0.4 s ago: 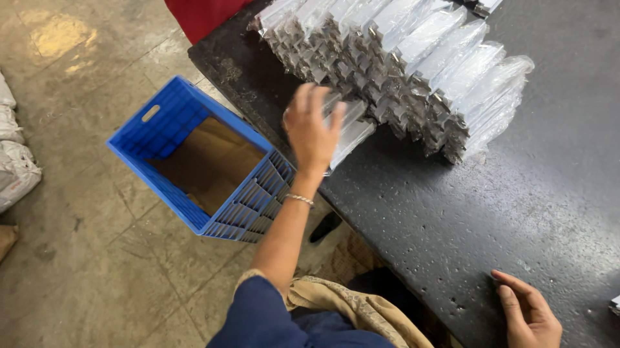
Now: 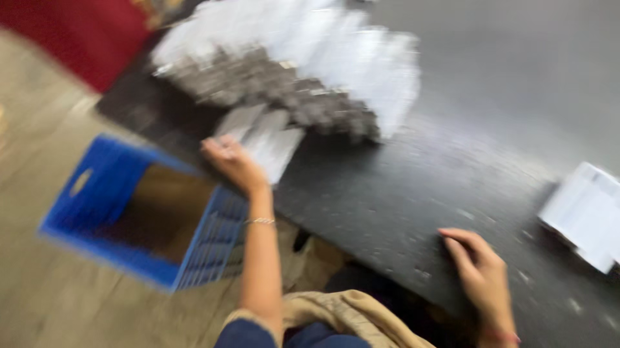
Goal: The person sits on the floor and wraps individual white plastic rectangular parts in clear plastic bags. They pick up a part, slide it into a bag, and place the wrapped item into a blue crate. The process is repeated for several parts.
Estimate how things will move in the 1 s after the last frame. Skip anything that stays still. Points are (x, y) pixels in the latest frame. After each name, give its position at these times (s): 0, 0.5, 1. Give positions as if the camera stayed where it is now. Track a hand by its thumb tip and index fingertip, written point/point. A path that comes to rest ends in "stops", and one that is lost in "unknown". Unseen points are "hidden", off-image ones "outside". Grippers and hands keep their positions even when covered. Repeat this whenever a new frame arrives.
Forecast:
right hand: (451, 242)/(445, 232) (440, 243)/(436, 235) (544, 333)/(535, 320)

